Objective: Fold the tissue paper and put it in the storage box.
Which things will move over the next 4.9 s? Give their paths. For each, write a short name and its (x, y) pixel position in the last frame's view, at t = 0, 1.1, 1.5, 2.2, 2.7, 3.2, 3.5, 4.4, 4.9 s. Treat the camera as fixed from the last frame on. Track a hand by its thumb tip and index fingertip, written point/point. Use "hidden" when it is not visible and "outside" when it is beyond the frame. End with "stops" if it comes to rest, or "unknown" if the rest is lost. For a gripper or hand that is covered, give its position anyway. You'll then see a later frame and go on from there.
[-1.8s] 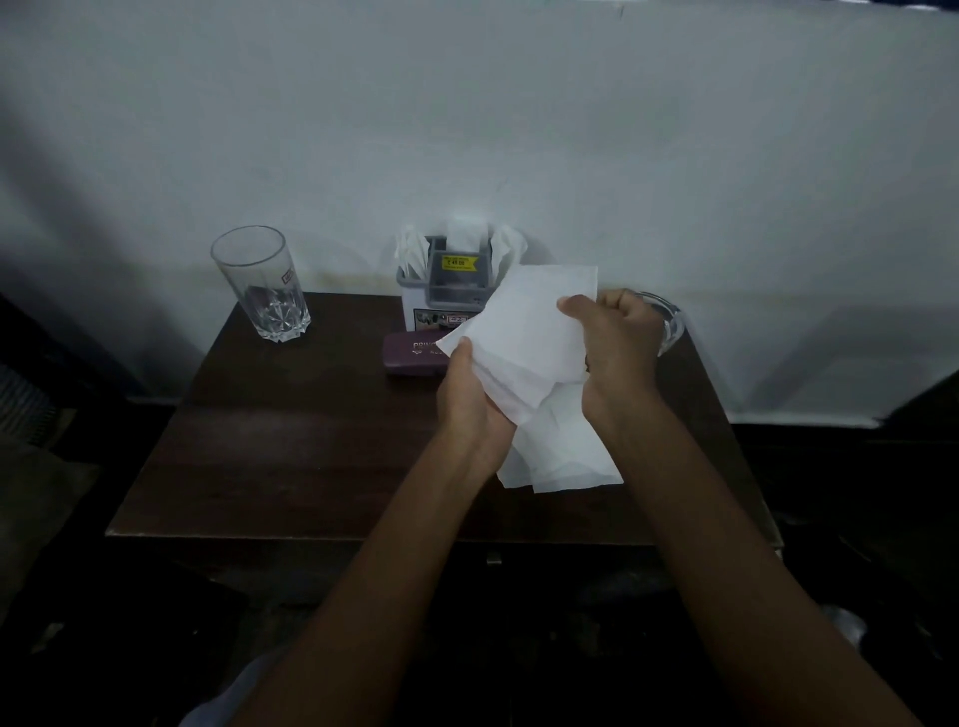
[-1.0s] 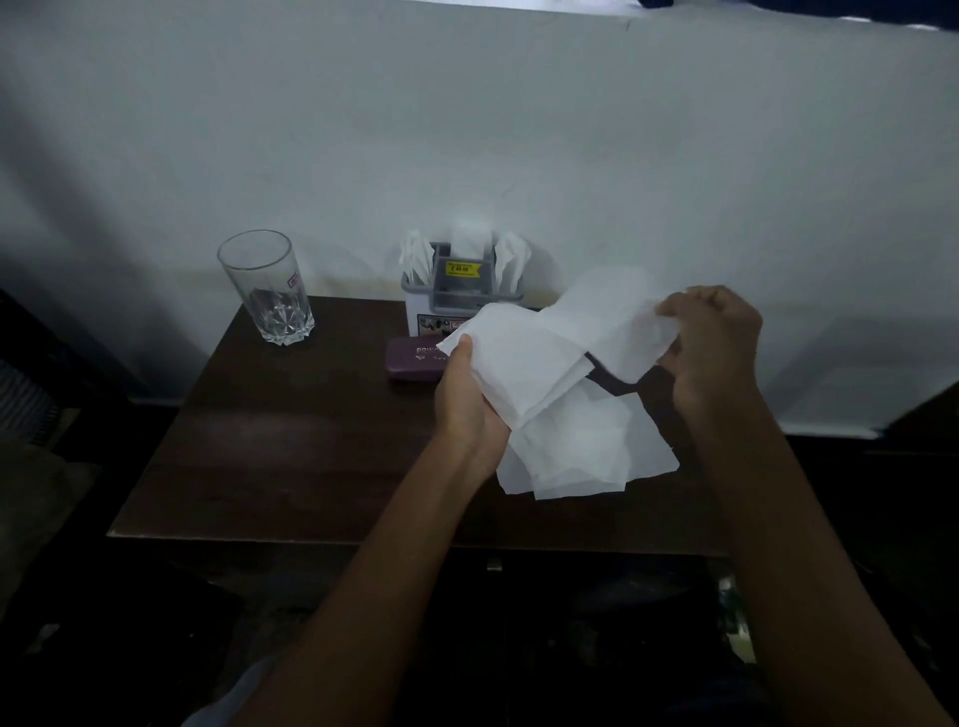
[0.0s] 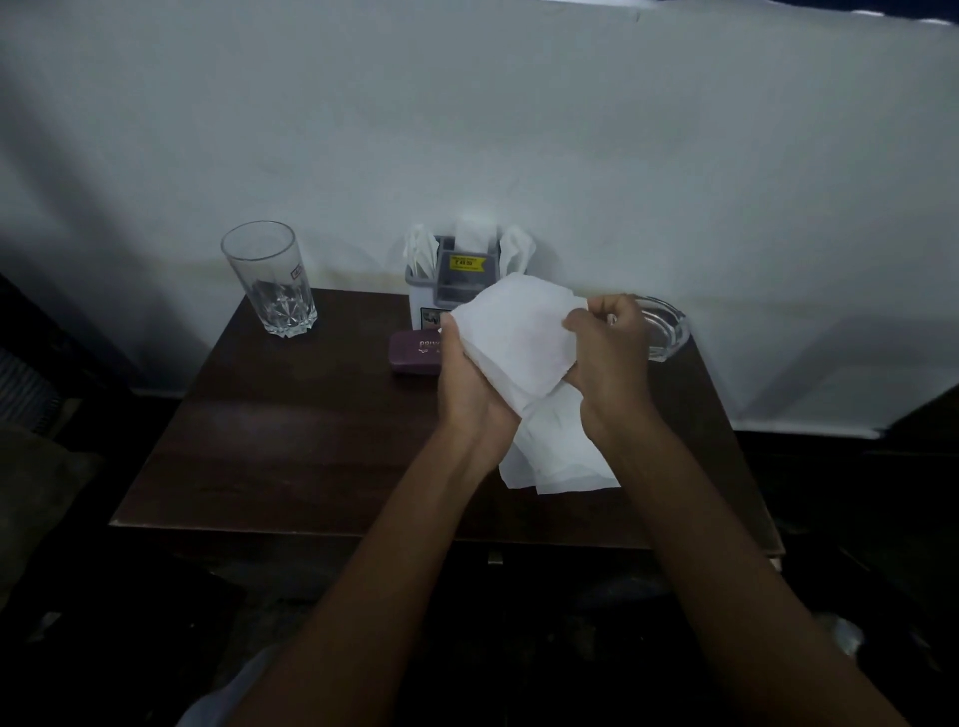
stack of white tissues: (512, 352) (503, 351) (541, 387) (587, 427) (582, 435) (577, 348) (565, 347) (545, 359) (494, 234)
white tissue sheet: (566, 438) (652, 390) (628, 424) (596, 422) hidden hidden hidden hidden hidden
left hand: (460, 316)/(515, 305) (476, 323)/(484, 323) (542, 349)/(566, 353) (581, 380)/(600, 389) (585, 417)/(591, 367) (549, 350)/(541, 337) (526, 361)/(524, 337) (511, 357)/(503, 339) (415, 332)/(408, 323)
right hand: (566, 321)/(577, 310) (658, 349)/(654, 332) (614, 362)/(593, 337) (566, 343)/(552, 323) (592, 369)/(581, 324) (603, 342)/(603, 296) (598, 335)/(590, 300) (568, 336)/(569, 318) (536, 205)/(516, 184)

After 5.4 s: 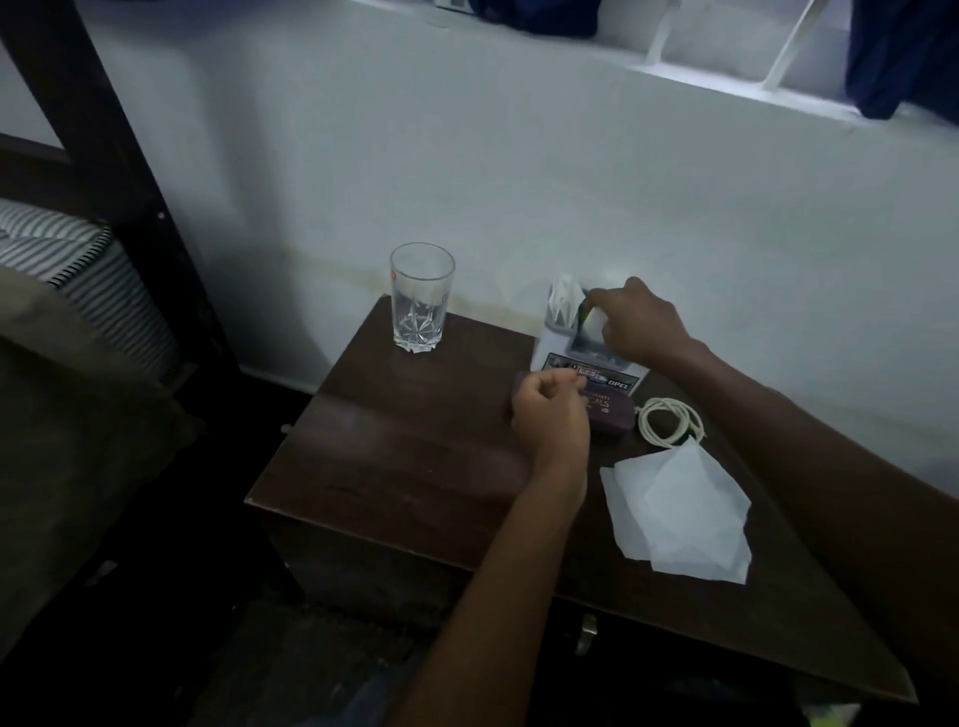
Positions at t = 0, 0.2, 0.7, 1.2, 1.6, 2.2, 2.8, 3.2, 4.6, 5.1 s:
stack of white tissues: (595, 322) (611, 315) (616, 326) stops
stack of white tissues: (692, 502) (692, 502) (692, 502) (700, 511) (748, 500) (664, 466) (600, 431) (648, 461) (596, 432) (594, 430)
white tissue sheet: hidden hidden hidden hidden (800, 541) (800, 541) (779, 508) (886, 542) hidden hidden
white tissue sheet: hidden hidden hidden hidden hidden hidden (756, 545) (756, 545) (756, 545) (737, 537)
left hand: (570, 382)/(574, 371) (577, 387)/(583, 375) (620, 415)/(633, 412) (642, 452)/(651, 453) (671, 464)/(665, 449) (662, 430)/(652, 429) (603, 397)/(595, 397) (668, 428)/(671, 435) (591, 395)/(577, 396) (588, 393)/(573, 392)
right hand: (617, 323)/(588, 300) (621, 330)/(615, 282) (746, 480)/(741, 467) (738, 500)/(729, 493) (796, 468)/(775, 456) (724, 417)/(711, 406) (730, 463)/(738, 452) (746, 466)/(714, 436) (706, 478)/(704, 479) (698, 486)/(697, 487)

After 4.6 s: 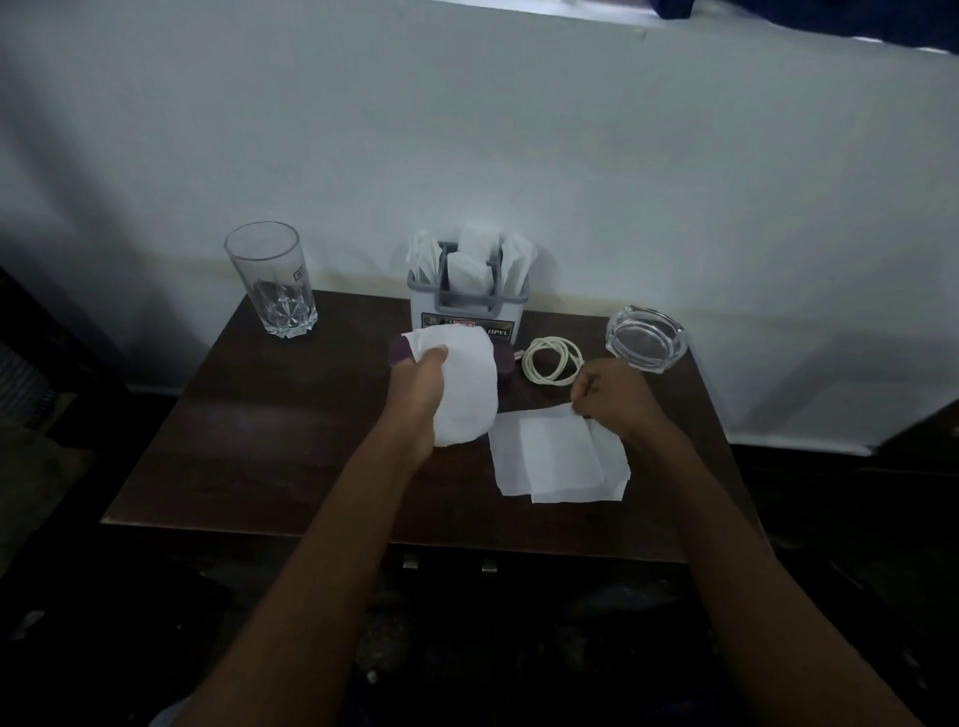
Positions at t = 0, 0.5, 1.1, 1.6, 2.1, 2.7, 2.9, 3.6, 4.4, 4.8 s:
stack of white tissues: (460, 382) (459, 381) (458, 377) (523, 424) (546, 423) (549, 425) (540, 418) (466, 385) (547, 421) (551, 424)
white tissue sheet: (545, 453) (544, 454) (597, 399) (574, 419) (563, 421) (560, 424) hidden hidden hidden hidden
white tissue sheet: (584, 472) (584, 472) (584, 472) (584, 472) (584, 472) (584, 472) (584, 472) (576, 439) (561, 422) (562, 427)
left hand: (444, 346)/(442, 351) (441, 345)/(438, 347) (439, 339)/(439, 342) (529, 363)/(553, 386) (507, 326)/(566, 361) (536, 358)/(567, 360) (532, 394)/(541, 398) (447, 366)/(451, 364) (511, 336)/(556, 365) (537, 348)/(571, 371)
right hand: (584, 407)/(576, 407) (580, 415)/(575, 417) (586, 356)/(557, 345) (571, 358)/(535, 343) (541, 356)/(515, 324) (534, 353)/(515, 315) (546, 336)/(541, 319) (610, 419)/(609, 412) (552, 375)/(525, 338) (546, 366)/(525, 318)

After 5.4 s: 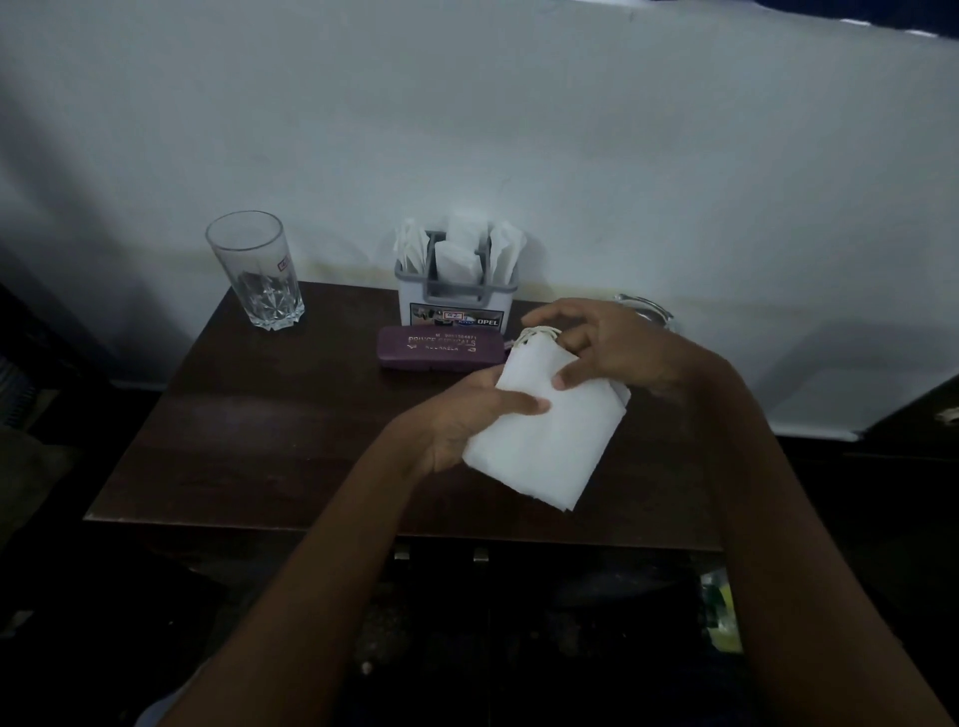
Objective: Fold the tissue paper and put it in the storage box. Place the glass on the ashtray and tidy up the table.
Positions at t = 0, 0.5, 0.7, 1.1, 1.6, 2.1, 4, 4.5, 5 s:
stack of white tissues: (547, 423) (533, 332) (537, 336) (541, 344) (522, 357) (502, 348) (463, 271) stops
clear drinking glass: (258, 270) (258, 270) (258, 270) (258, 270) (258, 270) (258, 270) (258, 270) (255, 271) (416, 198)
left hand: (550, 407)/(558, 385) (501, 361)/(492, 342) (491, 357)/(500, 335) (504, 346)/(510, 352) (500, 339)/(491, 320) (486, 343)/(466, 331) (353, 327)/(343, 312) unknown
right hand: (558, 390)/(523, 332) (586, 331)/(573, 297) (581, 334)/(567, 311) (588, 324)/(562, 318) (543, 353)/(531, 314) (547, 346)/(550, 321) (301, 247)/(293, 216) (234, 281)/(275, 216) (390, 215)/(464, 140)

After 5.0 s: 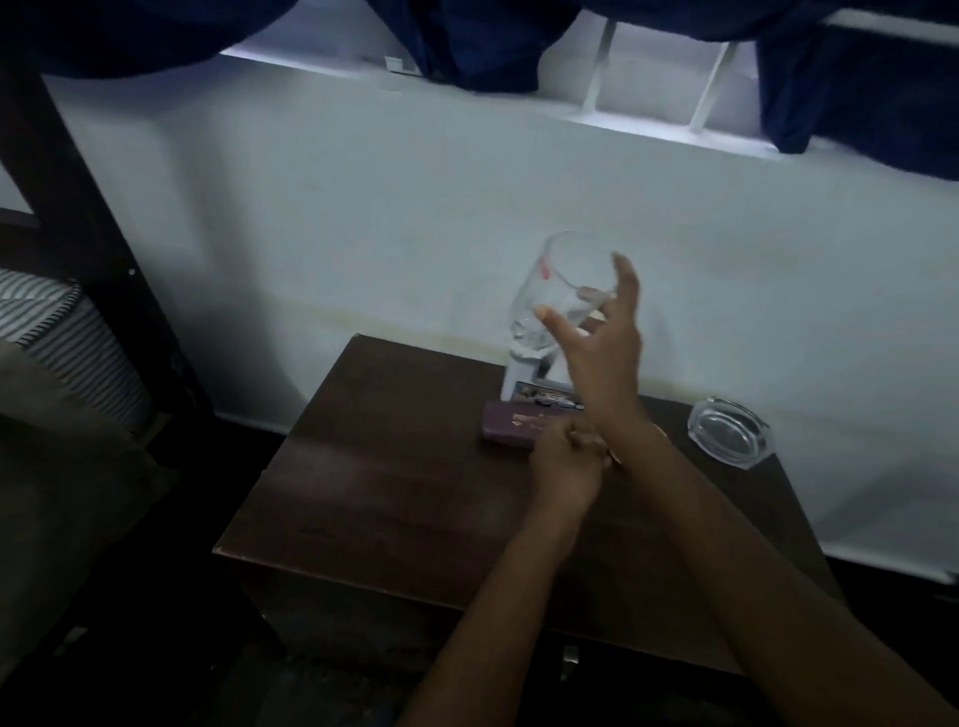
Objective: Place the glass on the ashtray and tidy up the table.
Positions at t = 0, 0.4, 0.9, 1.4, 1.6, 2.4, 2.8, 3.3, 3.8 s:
clear drinking glass: (557, 297) (819, 375) (757, 402) (757, 402) (752, 400) (685, 380) (669, 378) (678, 379) (678, 379)
glass ashtray: (730, 432) (730, 432) (730, 432) (730, 432) (730, 432) (671, 416) (654, 412) (663, 414) (663, 414)
coiled white cable: (639, 446) (639, 446) (635, 442) (643, 459) stops
left hand: (581, 439)/(595, 438) (644, 509)/(621, 470) (643, 498)/(631, 440) (641, 495)/(630, 453) (641, 493)/(630, 454) (658, 488)/(633, 466) (664, 488)/(637, 432) (552, 452)/(554, 397) (534, 446)/(552, 403)
right hand: (537, 310)/(610, 254) (795, 371)/(894, 367) (740, 397)/(818, 376) (745, 413)/(835, 376) (767, 422)/(809, 408) (689, 426)/(685, 431) (680, 421)/(686, 423) (655, 443)/(670, 445) (643, 458)/(664, 449)

